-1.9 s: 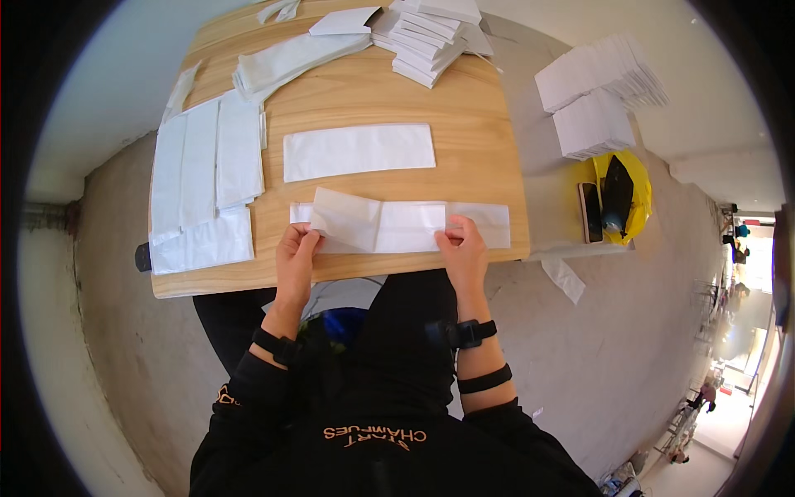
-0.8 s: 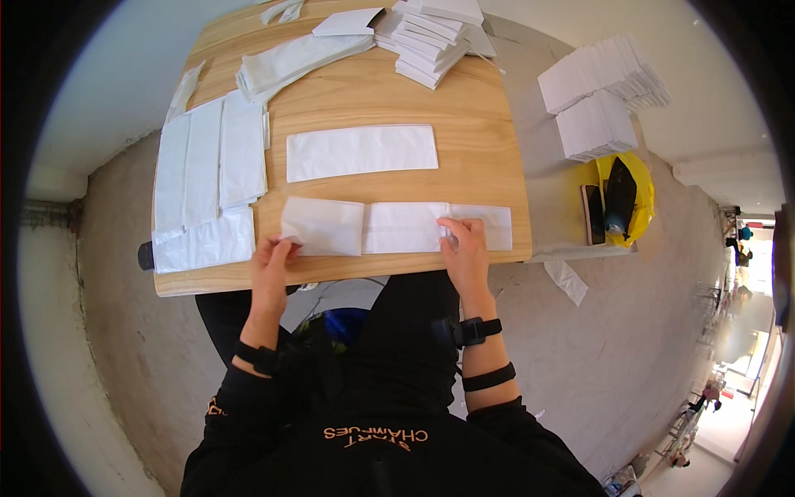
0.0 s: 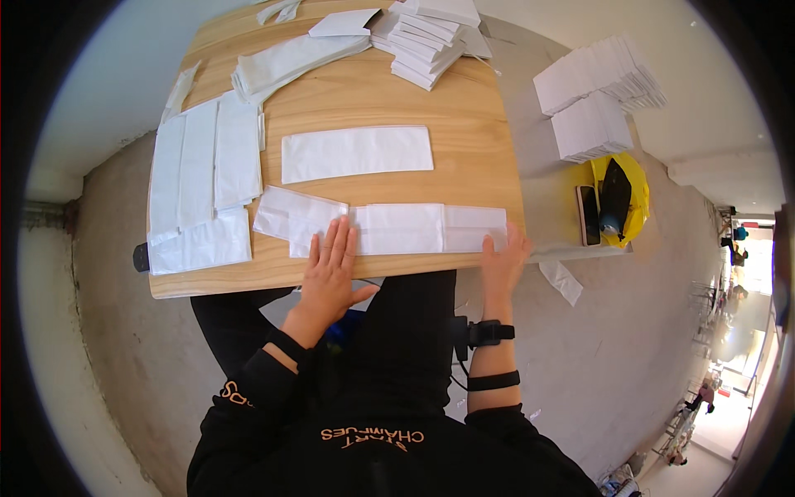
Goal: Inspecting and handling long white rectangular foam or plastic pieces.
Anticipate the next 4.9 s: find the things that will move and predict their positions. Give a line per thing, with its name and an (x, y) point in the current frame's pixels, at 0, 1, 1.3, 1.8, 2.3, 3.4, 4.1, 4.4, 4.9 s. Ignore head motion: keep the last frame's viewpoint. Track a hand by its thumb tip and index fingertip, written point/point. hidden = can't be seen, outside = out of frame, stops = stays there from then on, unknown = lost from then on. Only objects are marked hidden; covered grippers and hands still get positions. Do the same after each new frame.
folded white plastic strip: (397, 229) (399, 229) (384, 227) (392, 227) (392, 229) (356, 231) (356, 230) (354, 228) (370, 223)
right hand: (483, 239)/(499, 222) (461, 231)/(471, 227) (399, 244)/(407, 238) (433, 239)/(437, 224) (439, 240)/(439, 219) (395, 224)/(414, 195) (390, 227)/(418, 193) (390, 224)/(417, 192) (403, 226)/(399, 217)

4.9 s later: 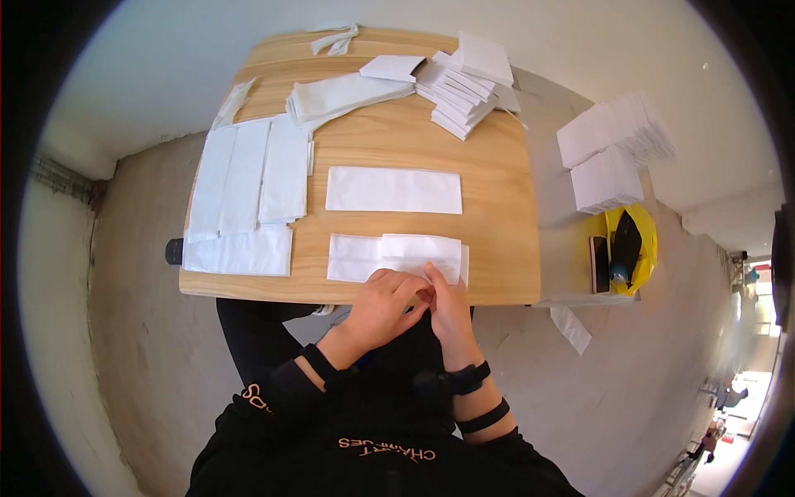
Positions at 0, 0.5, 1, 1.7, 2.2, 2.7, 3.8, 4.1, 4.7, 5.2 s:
folded white plastic strip: (404, 255) (444, 259) (444, 268) (443, 266) (446, 263) (423, 264) (442, 263) stops
left hand: (423, 305)/(424, 285) (376, 280)/(357, 249) (383, 286)/(387, 277) (384, 282)/(386, 275) (377, 277)/(374, 272) (336, 270)/(327, 275) (432, 308)/(440, 286) (397, 306)/(403, 276) (424, 308)/(415, 256) (418, 315)/(415, 257)
right hand: (433, 261)/(429, 253) (511, 262)/(508, 254) (512, 275)/(515, 272) (454, 275)/(459, 260) (421, 276)/(422, 256) (411, 276)/(420, 244) (456, 262)/(467, 249) (463, 264)/(473, 249) (465, 268)/(476, 250) (465, 287)/(469, 261)

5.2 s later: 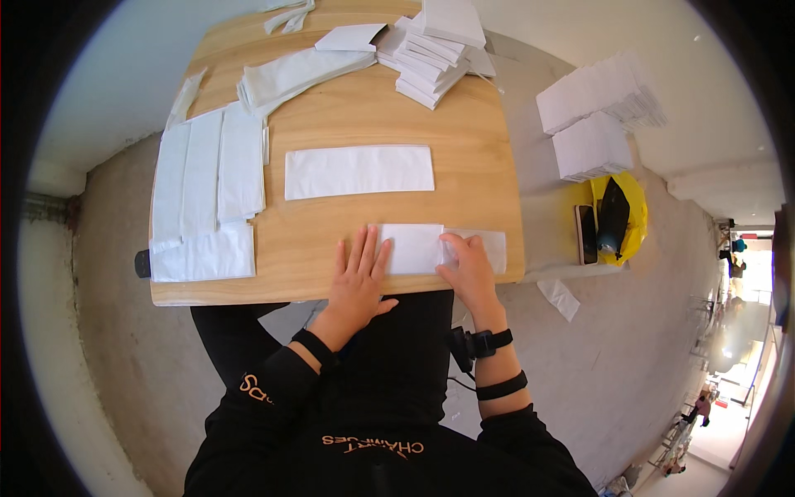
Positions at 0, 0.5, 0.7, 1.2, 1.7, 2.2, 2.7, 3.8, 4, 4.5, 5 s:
folded white plastic strip: (420, 248) (466, 257) stops
long white plastic strip: (359, 170) (360, 170) (361, 170) (360, 170) (357, 184) (343, 210) (340, 219) (376, 237) (374, 239) (375, 242) (377, 245)
left hand: (395, 301)/(386, 241) (340, 199)/(343, 183) (339, 192)/(340, 186) (339, 186)/(338, 184) (325, 212)/(321, 210) (322, 237)/(320, 234) (317, 247)/(315, 242) (369, 253)/(366, 249) (371, 258)/(366, 253) (358, 255)/(355, 253) (363, 263)/(361, 258)
right hand: (443, 268)/(445, 240) (433, 191)/(428, 178) (435, 191)/(431, 181) (427, 192)/(426, 177) (418, 201)/(429, 188) (413, 210)/(427, 202) (402, 211)/(405, 209) (382, 249)/(384, 240) (379, 255)/(382, 248) (395, 256)/(398, 252) (388, 255)/(394, 246)

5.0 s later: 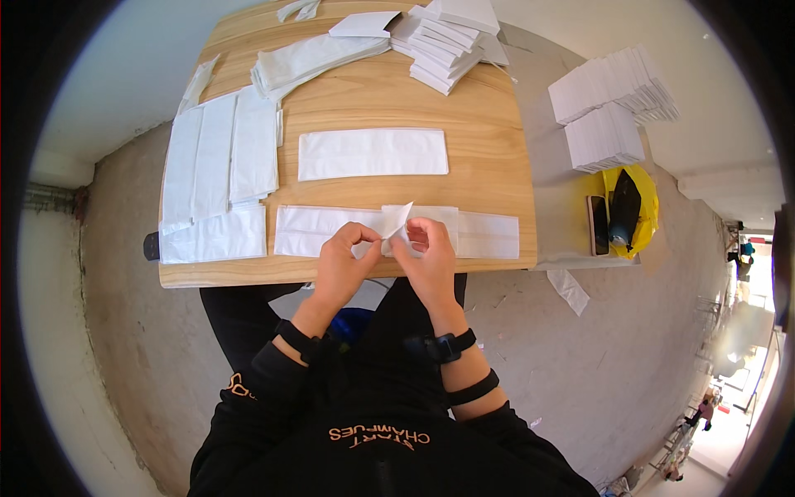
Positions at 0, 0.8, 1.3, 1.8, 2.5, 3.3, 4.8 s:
long white plastic strip: (391, 225) (393, 227) (392, 224) (392, 229) (376, 235) stops
left hand: (376, 244)/(374, 239) (374, 242)/(369, 234) (378, 244)/(376, 243) (384, 249)/(377, 233) (319, 229)/(324, 229) (320, 233)/(325, 233) (326, 235)/(328, 235)
right hand: (401, 236)/(408, 228) (406, 239)/(408, 233) (394, 246)/(395, 240) (405, 242)/(408, 235) (428, 244)/(433, 234) (445, 258)/(445, 252) (434, 262)/(453, 251)

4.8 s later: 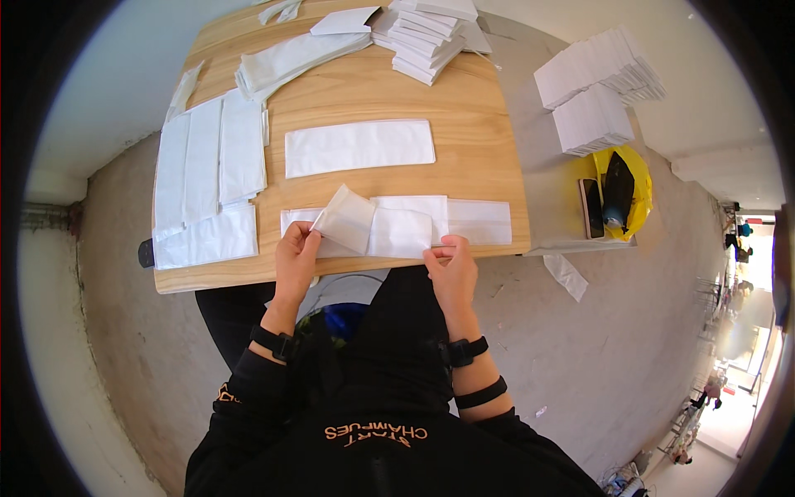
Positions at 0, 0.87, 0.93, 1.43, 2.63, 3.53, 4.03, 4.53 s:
folded white plastic strip: (475, 220) (475, 220) (475, 220) (475, 220) (467, 220) (439, 212) (417, 204) (411, 216)
long white plastic strip: (371, 229) (384, 218) (384, 218) (377, 219) hidden (344, 217) stops
left hand: (316, 231)/(318, 231) (326, 221)/(327, 218) (326, 221)/(327, 218) (309, 229)/(307, 224) unknown
right hand: (425, 252)/(444, 240) (446, 236)/(462, 222) (447, 237)/(462, 221) (412, 237)/(419, 211) (479, 231)/(504, 216) (450, 221)/(458, 217) (399, 242)/(402, 222) (443, 232)/(444, 213)

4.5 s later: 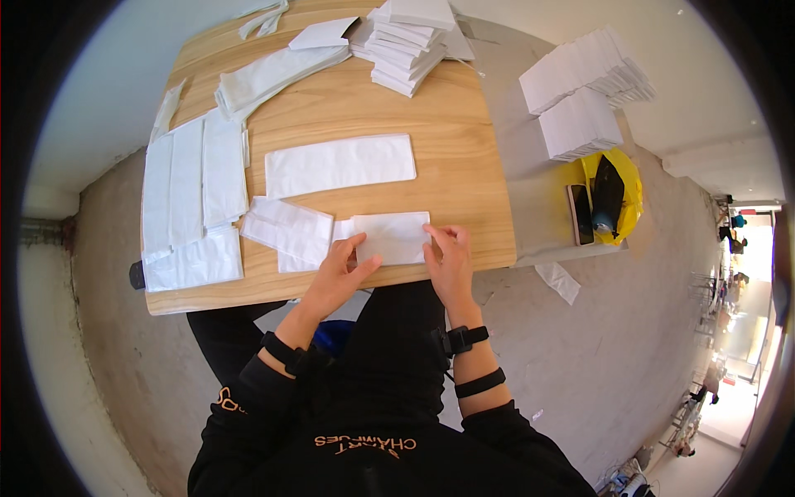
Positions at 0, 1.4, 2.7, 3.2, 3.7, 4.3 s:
long white plastic strip: (327, 240) (324, 236) (329, 230) (387, 238) (399, 238) (392, 238)
left hand: (377, 260)/(362, 238) (397, 294)/(376, 234) (338, 263)/(328, 252) (323, 265)/(295, 236) (335, 266)/(336, 256) (332, 266)/(336, 257)
right hand: (427, 248)/(428, 228) (388, 233)/(394, 206) (320, 253)/(345, 220) (467, 221)/(470, 209) (494, 229)/(496, 222) (442, 232)/(451, 214)

